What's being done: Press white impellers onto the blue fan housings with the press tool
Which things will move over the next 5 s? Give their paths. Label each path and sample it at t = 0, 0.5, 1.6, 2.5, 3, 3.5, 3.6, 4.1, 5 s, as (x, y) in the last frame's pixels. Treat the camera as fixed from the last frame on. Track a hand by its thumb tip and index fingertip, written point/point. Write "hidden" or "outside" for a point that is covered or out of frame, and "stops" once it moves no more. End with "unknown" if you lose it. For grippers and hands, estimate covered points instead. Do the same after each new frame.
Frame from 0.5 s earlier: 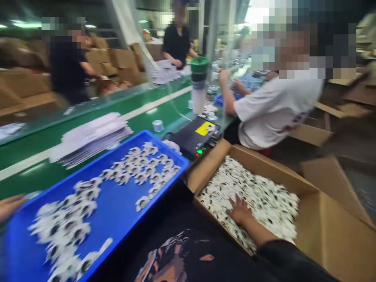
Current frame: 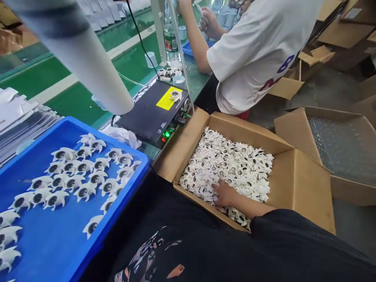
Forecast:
handful of white impellers: hidden hidden hidden (214, 192) (216, 191) (217, 192) (217, 190) (224, 168) (242, 146)
right hand: (214, 196)/(213, 185) (213, 198)/(212, 188) (219, 201)/(222, 184) (217, 200)/(225, 188) (217, 195)/(223, 188) (212, 195)/(220, 184) (212, 195)/(219, 183) (220, 177)/(225, 161) (229, 164)/(252, 128)

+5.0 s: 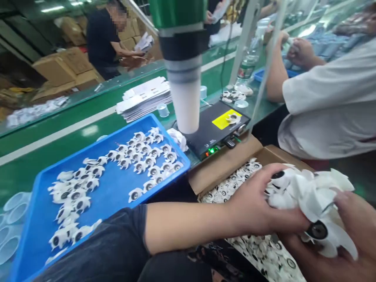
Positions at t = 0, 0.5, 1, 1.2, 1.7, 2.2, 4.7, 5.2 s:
handful of white impellers: (310, 205) (96, 171) hidden hidden hidden hidden hidden hidden
handful of white impellers: hidden hidden hidden hidden hidden (237, 233) (295, 205) (211, 183)
left hand: (314, 227)/(291, 172) (101, 176)/(93, 158) unknown
right hand: (279, 216)/(338, 192) (99, 203)/(82, 163) (260, 194)/(263, 188) (252, 218)/(260, 208) (234, 243)/(247, 223) (235, 247)/(248, 232) (280, 214)/(293, 198) (198, 208)/(203, 169)

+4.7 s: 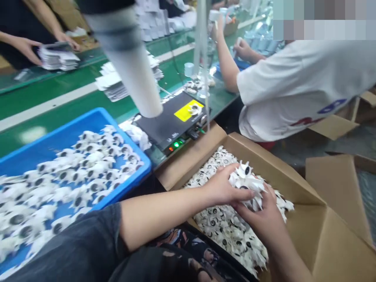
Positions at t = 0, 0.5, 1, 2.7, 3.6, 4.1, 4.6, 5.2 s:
handful of white impellers: (247, 185) (167, 183) (62, 193) hidden hidden hidden hidden hidden
handful of white impellers: hidden hidden hidden (207, 221) (202, 217) (204, 216) (209, 210) (254, 188)
right hand: (235, 196)/(246, 179) (151, 213)/(157, 170) (85, 206)/(68, 177) (209, 235)/(219, 215) (207, 222)/(220, 212) (205, 223)/(218, 212) (198, 216)/(216, 198) (231, 200)/(253, 171)

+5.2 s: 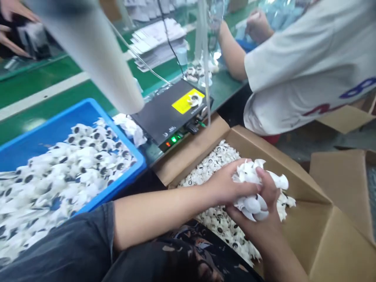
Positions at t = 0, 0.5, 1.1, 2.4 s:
handful of white impellers: (254, 188) hidden outside hidden
right hand: (228, 198)/(254, 169) (32, 253)/outside (51, 215)/(54, 184) (67, 201)/(28, 189)

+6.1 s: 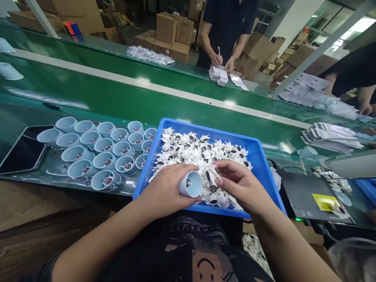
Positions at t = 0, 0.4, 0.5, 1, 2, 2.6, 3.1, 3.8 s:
white cylindrical press tool with green cap: (357, 166) (357, 166) (357, 166) hidden hidden hidden outside outside
light blue fan housing: (190, 184) (199, 186) (198, 185) (193, 178) hidden hidden hidden hidden
white impeller: (211, 177) (204, 185) (203, 185) (193, 179) hidden hidden hidden hidden
light blue fan housing: (135, 128) (135, 128) (135, 128) (135, 128) (135, 128) (135, 123) (233, 182) (270, 214)
left hand: (199, 199)/(199, 173) (204, 188)/(208, 177) (204, 188)/(207, 175) (203, 183)/(198, 168) (143, 126)/(142, 117) (142, 121)/(135, 112) (241, 201)/(242, 165) (278, 224)/(278, 208)
right hand: (215, 177)/(209, 172) (200, 187)/(201, 188) (198, 188)/(199, 187) (206, 197)/(200, 187) unknown

